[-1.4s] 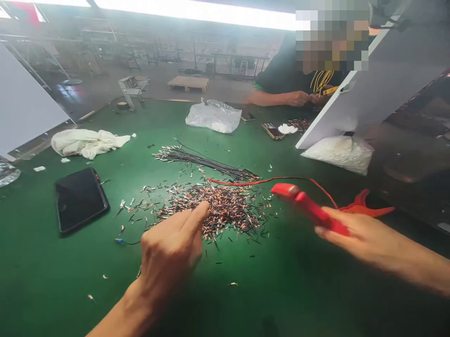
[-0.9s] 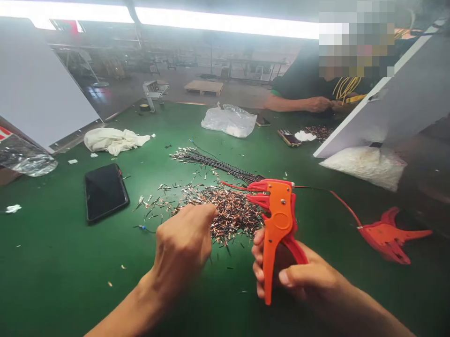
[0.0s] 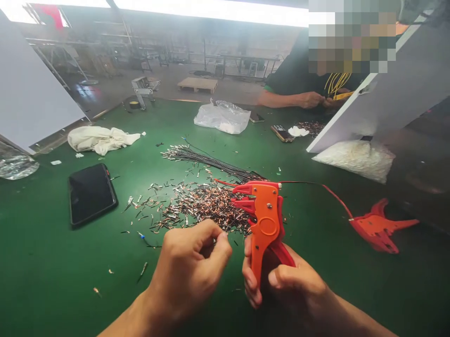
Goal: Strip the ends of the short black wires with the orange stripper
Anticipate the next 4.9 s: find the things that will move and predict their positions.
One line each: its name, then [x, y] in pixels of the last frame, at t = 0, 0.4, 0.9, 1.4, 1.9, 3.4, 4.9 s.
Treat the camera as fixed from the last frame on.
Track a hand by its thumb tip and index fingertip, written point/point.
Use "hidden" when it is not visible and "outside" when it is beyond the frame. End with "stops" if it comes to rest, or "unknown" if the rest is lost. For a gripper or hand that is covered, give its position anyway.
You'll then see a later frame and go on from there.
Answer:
orange and red wire stripper: [267, 229] [271, 219] [273, 228] [265, 231] [305, 231] [264, 246] [290, 225]
short black wire with blue tip: [159, 247] [182, 272] [183, 281] [182, 278] [180, 260] [167, 269] [234, 246]
left hand: [220, 234]/[219, 257] [262, 277]/[252, 250] [243, 280]/[248, 271] [232, 269]/[234, 255] [238, 244]/[239, 244] [249, 242]/[244, 261] [235, 246]/[245, 256]
right hand: [274, 289]/[249, 258] [273, 290]/[254, 254] [279, 308]/[257, 258] [262, 307]/[241, 257] [289, 288]/[265, 251] [262, 281]/[254, 287] [292, 272]/[260, 255]

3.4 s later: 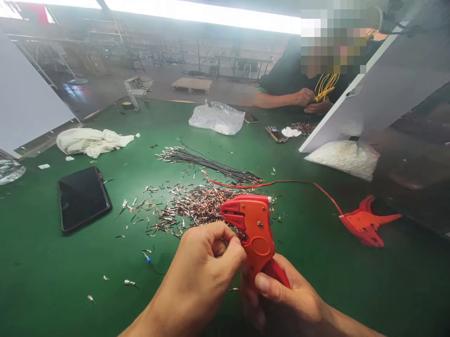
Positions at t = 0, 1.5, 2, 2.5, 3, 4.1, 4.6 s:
orange and red wire stripper: [259, 245] [283, 224] [280, 249] [278, 260] [274, 262] [275, 251] [272, 252]
short black wire with blue tip: [163, 273] [229, 247] [220, 216] [226, 228] [222, 232] [221, 230] [141, 244]
left hand: [244, 243]/[240, 261] [231, 247]/[241, 256] [212, 215]/[210, 229] [227, 218]/[214, 233] [222, 227]/[211, 237] [206, 228]/[215, 236] [198, 232]/[216, 243]
right hand: [257, 280]/[250, 286] [285, 269]/[255, 254] [284, 304]/[260, 288] [275, 326]/[260, 293] [270, 320]/[259, 297] [280, 293]/[277, 310] [281, 298]/[269, 312]

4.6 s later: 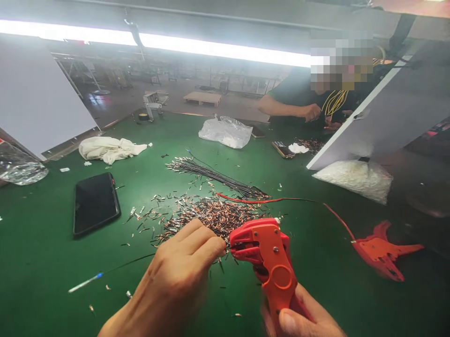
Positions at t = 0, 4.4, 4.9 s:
short black wire with blue tip: [151, 255] [140, 245] [139, 249]

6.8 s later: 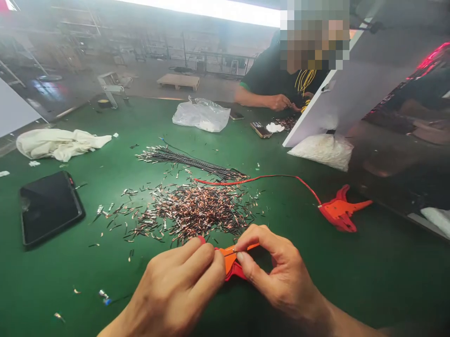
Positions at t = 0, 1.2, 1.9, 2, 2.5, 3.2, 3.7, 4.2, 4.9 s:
orange and red wire stripper: [231, 262] [231, 262] [231, 262] [231, 262] [231, 262] [231, 262] [224, 263] [244, 235] [246, 247]
short black wire with blue tip: [130, 296] [152, 271] [150, 273] [148, 273] [133, 269] [110, 262] [99, 268] [143, 250] [191, 231]
right hand: [242, 253]/[237, 259] [257, 236]/[249, 239] [242, 249]/[230, 252] [244, 247]/[232, 246] [324, 207]/[272, 225] [270, 293]/[255, 256] [250, 282]/[242, 251] [281, 266]/[242, 254] [262, 307]/[231, 276]

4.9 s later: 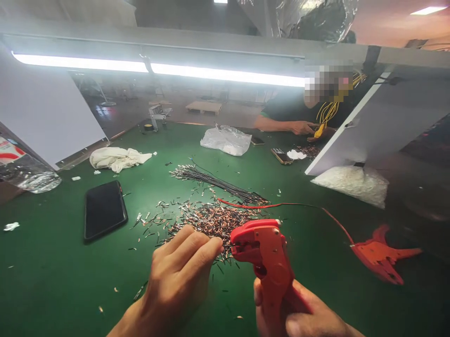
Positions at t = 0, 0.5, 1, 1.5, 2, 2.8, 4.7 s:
orange and red wire stripper: [274, 273] [274, 275] [279, 275] [281, 277] [273, 288] [262, 290] [262, 290]
short black wire with blue tip: [226, 247] [228, 249] [229, 251] [231, 253] [154, 226] [180, 276] [187, 260]
left hand: [208, 246]/[223, 249] [208, 255]/[227, 255] [213, 252]/[228, 252] [219, 248]/[226, 260] [206, 232]/[212, 235] [250, 289]/[251, 280] [242, 274]/[247, 274]
right hand: outside/[256, 303] outside/[258, 315] [298, 333]/outside [282, 317]/[268, 332] [281, 301]/[273, 282] [265, 276]/[255, 282] [272, 246]/[263, 244]

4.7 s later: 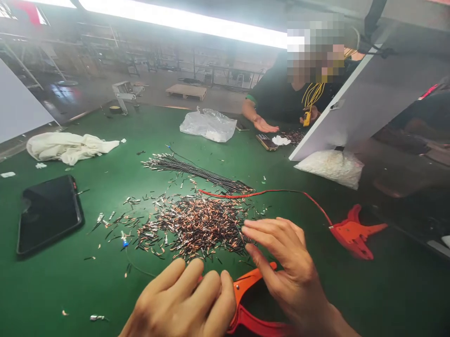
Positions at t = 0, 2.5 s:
left hand: [220, 282]/[226, 278] [187, 198]/[202, 172]
right hand: [255, 240]/[245, 240] [263, 151]/[246, 145]

